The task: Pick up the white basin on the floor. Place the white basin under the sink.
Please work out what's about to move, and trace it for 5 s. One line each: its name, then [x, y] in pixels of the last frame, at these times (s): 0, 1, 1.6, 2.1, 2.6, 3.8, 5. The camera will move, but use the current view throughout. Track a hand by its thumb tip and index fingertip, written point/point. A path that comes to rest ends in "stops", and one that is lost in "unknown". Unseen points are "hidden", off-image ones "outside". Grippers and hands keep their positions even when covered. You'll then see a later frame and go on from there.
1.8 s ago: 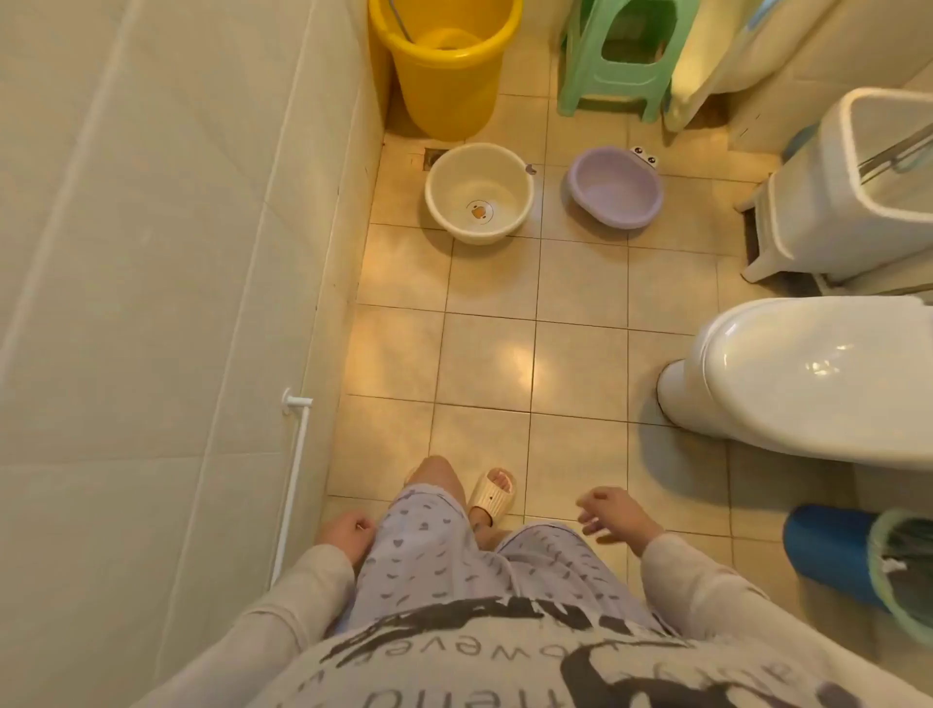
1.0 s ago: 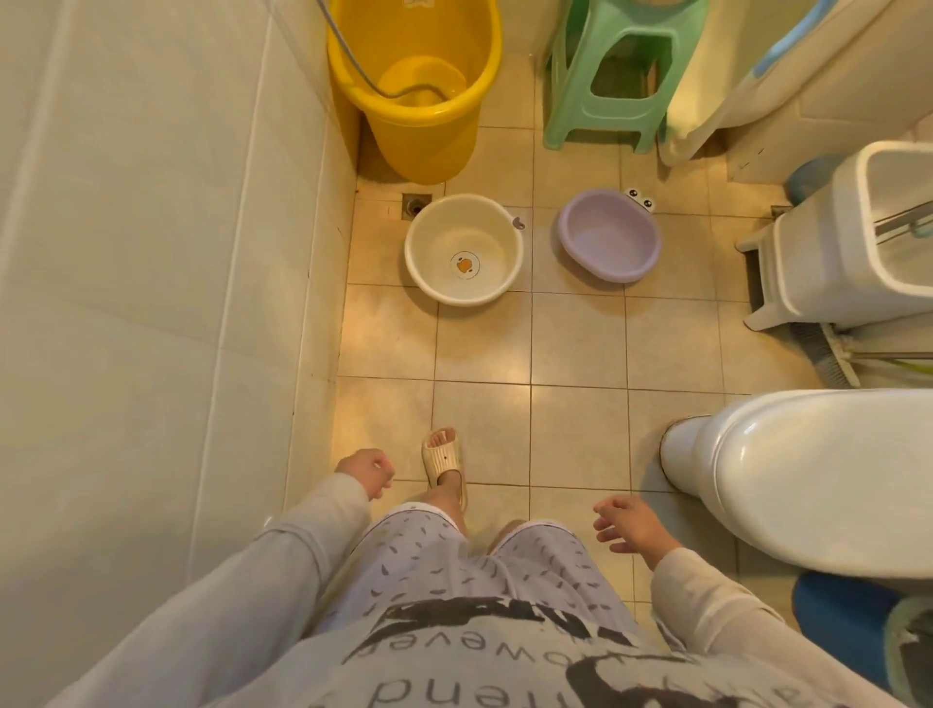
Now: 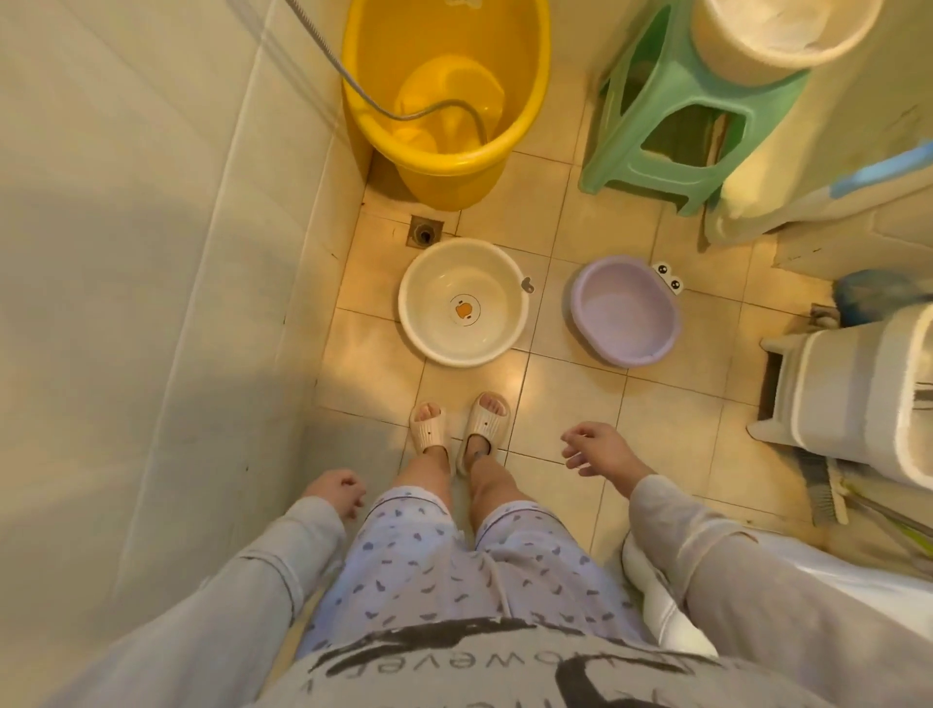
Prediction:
white basin with duck print: [464, 302] [464, 295] [465, 321] [465, 340] [507, 302] outside outside
left hand: [356, 492]/[361, 498] [408, 330]/[401, 334] [404, 352]/[402, 353] [364, 364]/[362, 361] [363, 328]/[371, 329] [553, 570]/[555, 577] outside
right hand: [569, 437]/[561, 443] [504, 342]/[516, 344] [511, 369]/[519, 357] [544, 401]/[552, 386] [598, 393]/[611, 370] outside outside

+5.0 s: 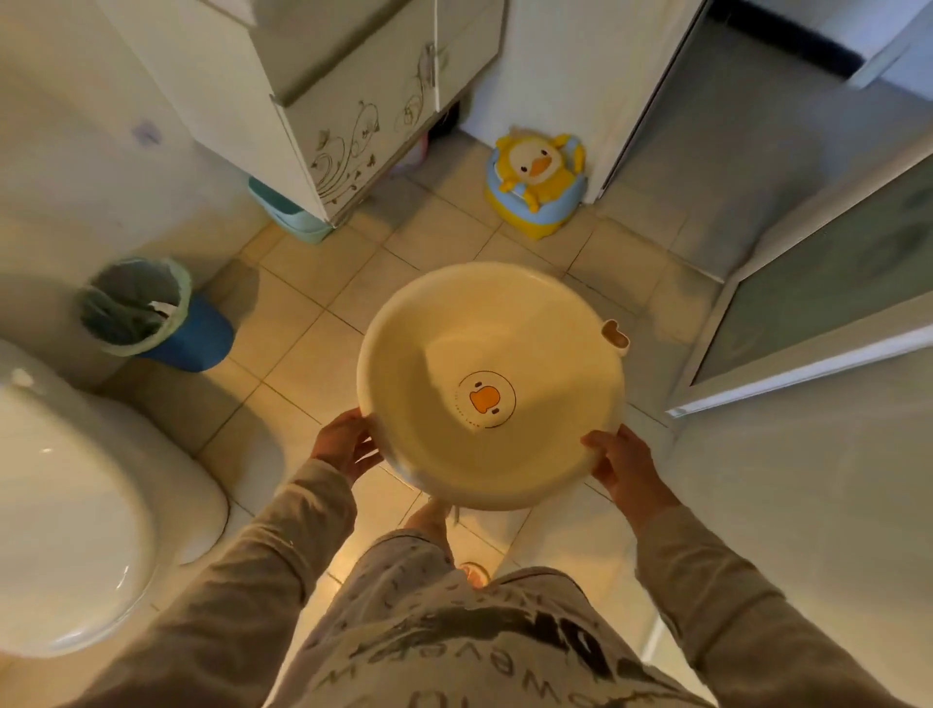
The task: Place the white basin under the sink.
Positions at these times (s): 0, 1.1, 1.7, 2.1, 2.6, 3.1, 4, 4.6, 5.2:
white basin with duck print: [491, 384] [647, 125] [588, 77] [551, 71] [505, 131] [453, 214] [401, 198] stops
left hand: [371, 422]/[382, 414] [541, 237]/[542, 226] [514, 193]/[514, 185] [502, 186]/[493, 190] [490, 227]/[486, 222] [440, 272]/[437, 271] [429, 253]/[430, 256] [532, 247]/[538, 236] [530, 250]/[527, 248]
right hand: [579, 439]/[585, 419] [696, 187]/[694, 175] [638, 129]/[631, 124] [604, 111]/[593, 110] [553, 155]/[546, 149] [495, 226]/[490, 218] [466, 199]/[463, 196] [579, 149]/[571, 153] [570, 120]/[571, 118]

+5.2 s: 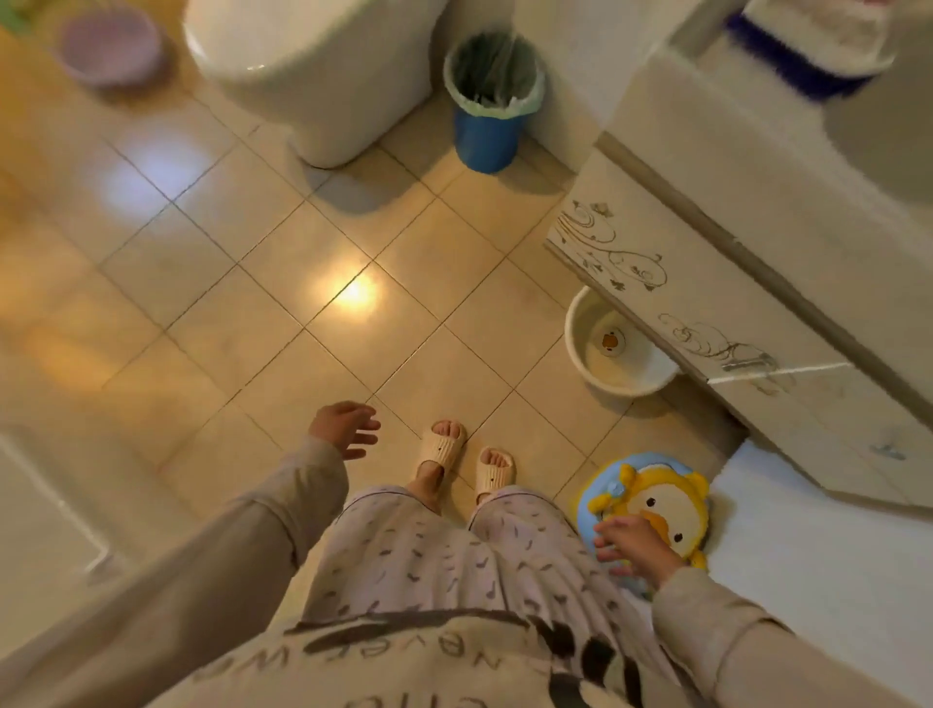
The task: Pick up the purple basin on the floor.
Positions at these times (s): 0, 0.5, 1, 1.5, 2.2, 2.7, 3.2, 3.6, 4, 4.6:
left hand: [367, 414]/[377, 414] [335, 622]/[342, 624] [218, 582]/[224, 582] [48, 424]/[75, 418] outside/[17, 342] outside outside outside outside outside
right hand: [604, 533]/[600, 532] [506, 394]/[497, 396] [401, 365]/[397, 371] [319, 305]/[324, 314] [98, 109]/[98, 120] [55, 84]/[72, 101] [2, 7]/[15, 23] outside outside outside

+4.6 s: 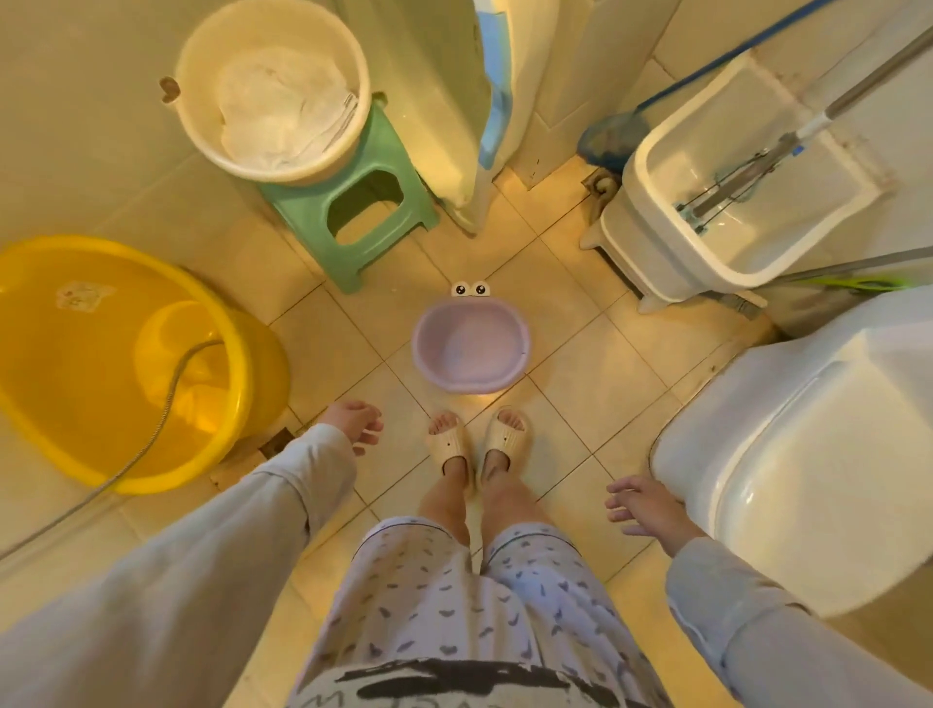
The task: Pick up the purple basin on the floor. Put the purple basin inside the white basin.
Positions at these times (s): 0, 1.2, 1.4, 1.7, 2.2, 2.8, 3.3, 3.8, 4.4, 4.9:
purple basin with frog eyes: [471, 345] [473, 346] [479, 356] [500, 367] [541, 386] [606, 553] outside outside outside outside
left hand: [375, 412]/[380, 414] [414, 339]/[418, 347] [414, 351]/[419, 353] [423, 362]/[421, 359] [423, 350]/[424, 351] [546, 427]/[548, 432] [702, 687]/[713, 698] outside outside outside
right hand: [618, 498]/[608, 492] [531, 350]/[534, 346] [544, 352]/[545, 352] [587, 377]/[583, 372] [668, 434]/[665, 420] [674, 698]/[682, 682] outside outside outside outside

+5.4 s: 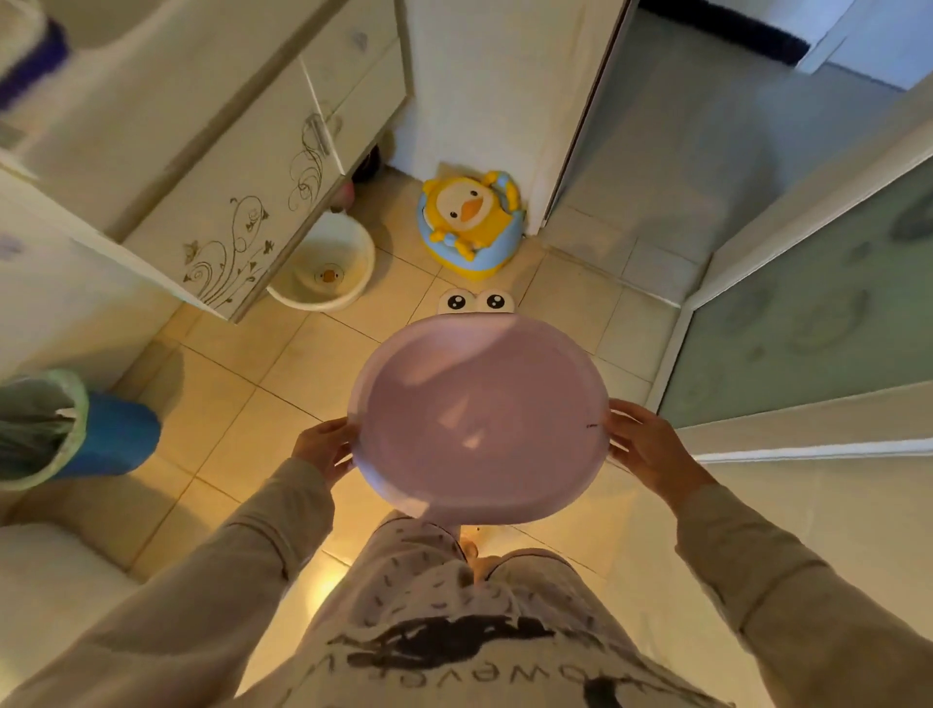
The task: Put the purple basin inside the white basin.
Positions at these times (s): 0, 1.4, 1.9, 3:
purple basin with frog eyes: [478, 418] [422, 210] [412, 230] [324, 258]
left hand: [362, 431]/[361, 425] [373, 285]/[368, 292] [369, 288]/[369, 291] [314, 298]/[304, 301]
right hand: [602, 414]/[596, 400] [466, 140]/[457, 137] [445, 174]/[443, 176] [354, 227]/[351, 215]

